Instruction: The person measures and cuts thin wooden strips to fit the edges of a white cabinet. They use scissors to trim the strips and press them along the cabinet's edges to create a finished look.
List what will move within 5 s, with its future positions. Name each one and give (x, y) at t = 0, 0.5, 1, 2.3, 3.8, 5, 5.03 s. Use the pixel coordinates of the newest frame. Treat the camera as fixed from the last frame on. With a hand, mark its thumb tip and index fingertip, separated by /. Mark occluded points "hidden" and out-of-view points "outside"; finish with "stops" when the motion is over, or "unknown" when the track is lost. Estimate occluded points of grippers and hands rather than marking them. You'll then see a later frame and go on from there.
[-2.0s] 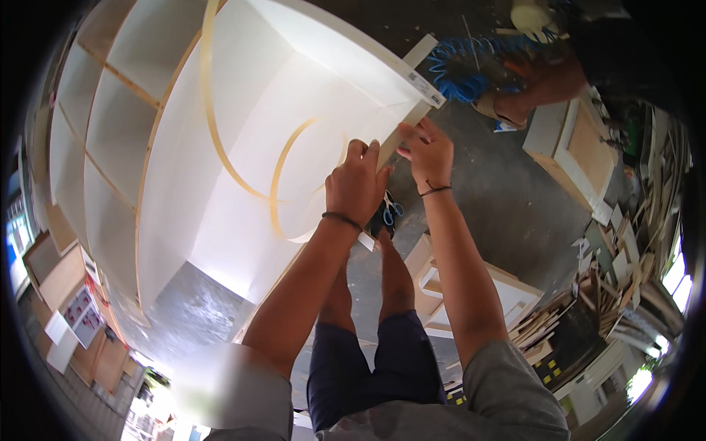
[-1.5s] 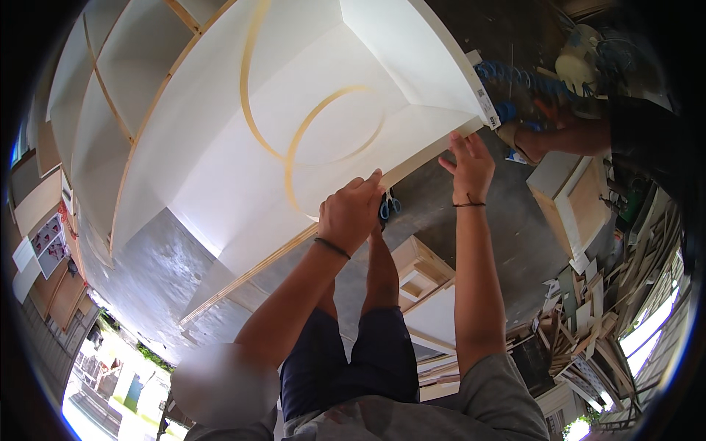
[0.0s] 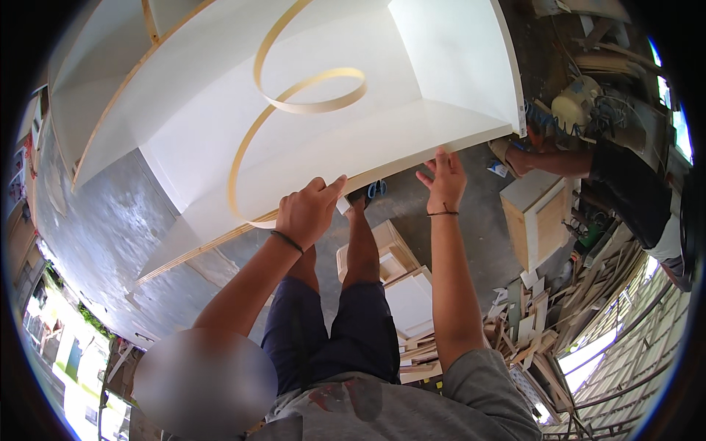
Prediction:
long thin edge banding strip: (265, 116) (268, 134) (275, 128) (254, 148) (250, 150) (226, 194) (222, 197)
left hand: (335, 195)/(342, 180) (335, 189)/(342, 181) (341, 189)/(346, 180) (246, 230)/(248, 225) (252, 227)/(243, 229) (185, 262)/(184, 260) (186, 261)/(185, 258)
right hand: (439, 147)/(438, 143) (437, 158)/(459, 147) (377, 171)/(385, 168) (350, 184)/(357, 180) (269, 220)/(282, 209) (265, 212)/(276, 201) (266, 212)/(276, 200)

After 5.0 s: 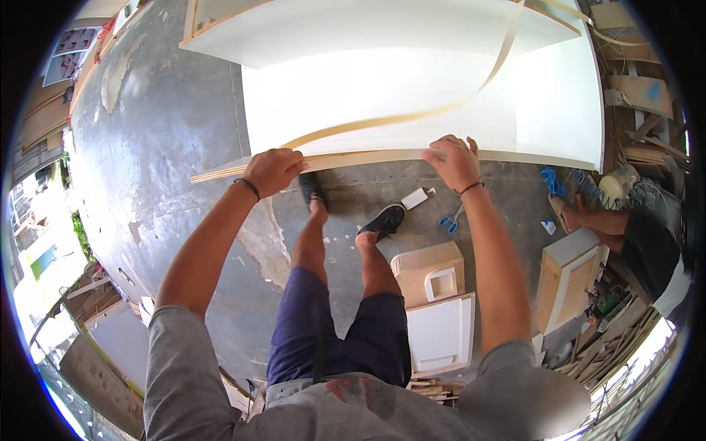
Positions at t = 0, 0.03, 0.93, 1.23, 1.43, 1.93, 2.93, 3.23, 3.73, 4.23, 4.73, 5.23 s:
long thin edge banding strip: (403, 117) (396, 118) (362, 89) (360, 102) (350, 87) (309, 90) (272, 107) (270, 120) (257, 124) stops
left hand: (303, 165)/(297, 165) (304, 165)/(300, 164) (311, 163)/(317, 160) (313, 163)/(315, 160) (296, 167)/(292, 165) (259, 172)/(255, 163) (195, 186)/(195, 186) (196, 186)/(196, 186) (199, 185)/(199, 185) stops
right hand: (425, 153)/(434, 150) (426, 153)/(434, 149) (398, 156)/(399, 154) (374, 157)/(385, 157) (343, 161)/(356, 160) (348, 160)/(358, 158) (357, 163)/(364, 160) (321, 165)/(324, 162) (310, 174)/(305, 157) stops

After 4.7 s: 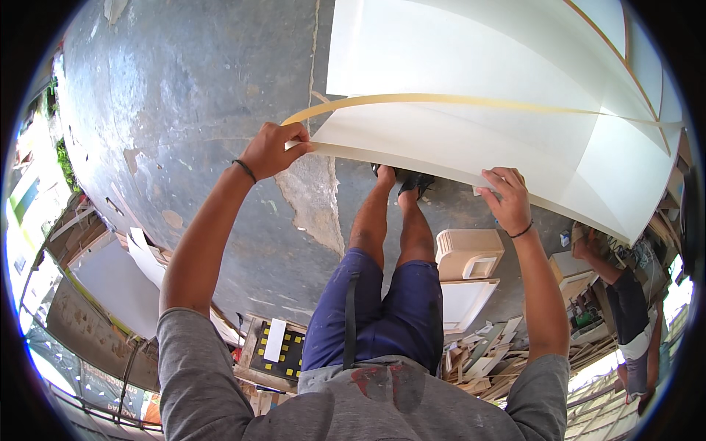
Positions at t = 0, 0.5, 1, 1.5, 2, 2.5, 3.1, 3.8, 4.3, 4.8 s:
long thin edge banding strip: (436, 98) (434, 101) (433, 101) (434, 98) (483, 108) (517, 124) (570, 173) (576, 147) (586, 167) (613, 188)
blue-handled scissors: (502, 213) (502, 213) (502, 213) (502, 213) (502, 213) (502, 213) (502, 213) (502, 213) (490, 211) (476, 229)
left hand: (309, 148)/(302, 142) (310, 147)/(303, 141) (312, 146)/(304, 143) (312, 148)/(306, 142) (315, 149)/(316, 134) (356, 155)/(359, 140) (513, 184)/(509, 173) (562, 201)/(551, 184) stops
right hand: (483, 190)/(485, 173) (483, 191)/(485, 172) (458, 176)/(466, 167) (350, 154)/(370, 153) (449, 174)/(456, 168) (407, 159)/(414, 158) (487, 231)/(488, 228) (483, 202)/(487, 201) (485, 207)/(490, 208) (453, 235)/(457, 228)

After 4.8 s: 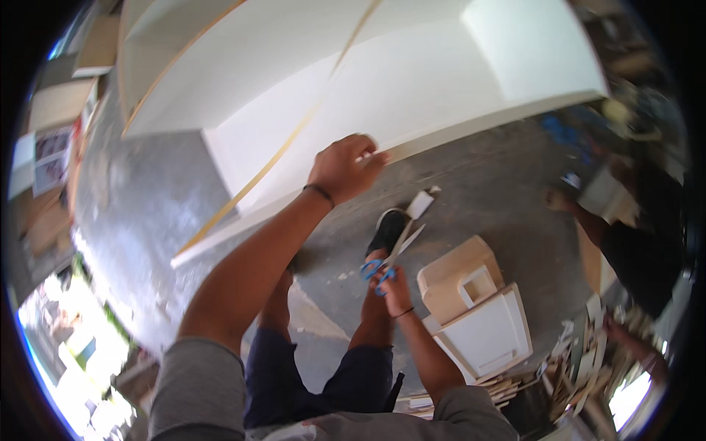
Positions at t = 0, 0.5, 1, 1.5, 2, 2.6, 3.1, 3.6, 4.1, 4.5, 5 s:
long thin edge banding strip: (296, 132) (296, 132) (296, 132) (296, 132) (296, 132) (259, 182) (257, 173) (257, 173) (260, 176) (262, 169) (260, 168)
blue-handled scissors: (390, 259) (249, 349) (224, 356) (244, 361) (234, 346) (213, 309) (200, 287) stops
left hand: (383, 159)/(369, 156) (278, 334)/(280, 300) (236, 331)/(253, 328) (252, 339)/(261, 324) (188, 284)/(183, 271) (195, 261)/(199, 260) stops
right hand: (380, 279)/(385, 268) (263, 347)/(266, 323) (242, 367)/(234, 336) (260, 373)/(257, 350) (242, 354)/(250, 337) (223, 320)/(229, 304) (211, 296)/(218, 283) stops

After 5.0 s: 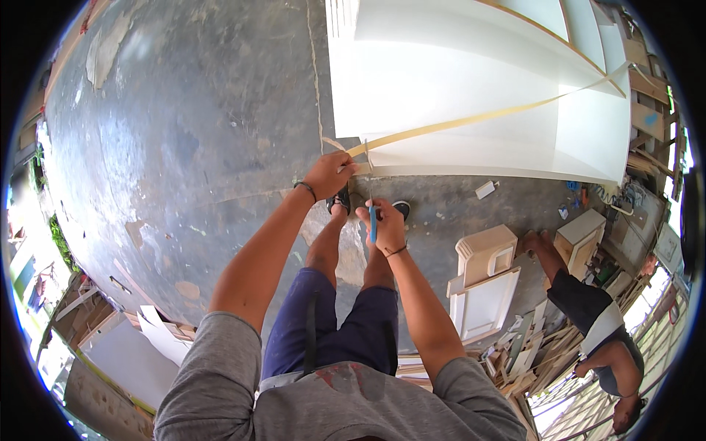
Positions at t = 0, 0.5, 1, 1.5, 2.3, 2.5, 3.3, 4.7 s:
long thin edge banding strip: (474, 119) (488, 105) (571, 171) (566, 154) (577, 147) (557, 164) (497, 73) (489, 94)
blue-handled scissors: (372, 202) (359, 204) (454, 148) hidden hidden hidden (325, 123) (333, 144)
small white-faced wooden block: (485, 190) (485, 190) (485, 190) (485, 190) (476, 193) (504, 200) (423, 218) (454, 180)
left hand: (354, 166)/(349, 165) (335, 152)/(342, 156) (473, 93)/(458, 111) (480, 128)/(470, 123) (481, 133)/(477, 132) (480, 136)/(476, 132) (342, 125)/(322, 116) (346, 147)/(324, 141)
right hand: (357, 213)/(366, 206) (353, 226)/(370, 206) (438, 200)/(452, 175) (465, 201)/(461, 201) (464, 191)/(469, 194) (495, 205)/(492, 191) (417, 211)/(405, 201) (443, 169)/(450, 195)

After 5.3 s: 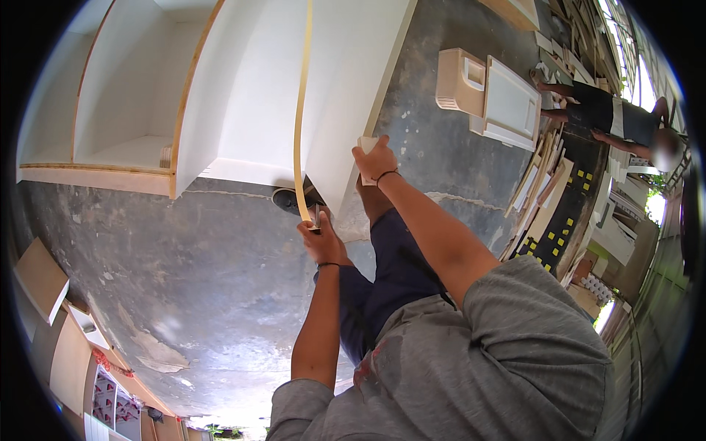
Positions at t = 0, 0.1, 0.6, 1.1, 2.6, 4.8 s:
long thin edge banding strip: (303, 88) (306, 86) (297, 73) (294, 52) (307, 31) outside
blue-handled scissors: (317, 218) (320, 216) (328, 200) (332, 175) (341, 165) (375, 53)
small white-faced wooden block: (368, 154) (374, 139) (386, 94) (400, 54) (415, 7) outside
left hand: (322, 214)/(313, 225) (324, 209)/(313, 221) (333, 187)/(320, 196) (340, 155)/(325, 166) (346, 147)/(332, 156) (376, 42)/(365, 48)
right hand: (357, 148)/(384, 141) (361, 134)/(387, 129) (374, 88)/(398, 90) (387, 49)/(410, 51) (401, 3)/(421, 10) outside

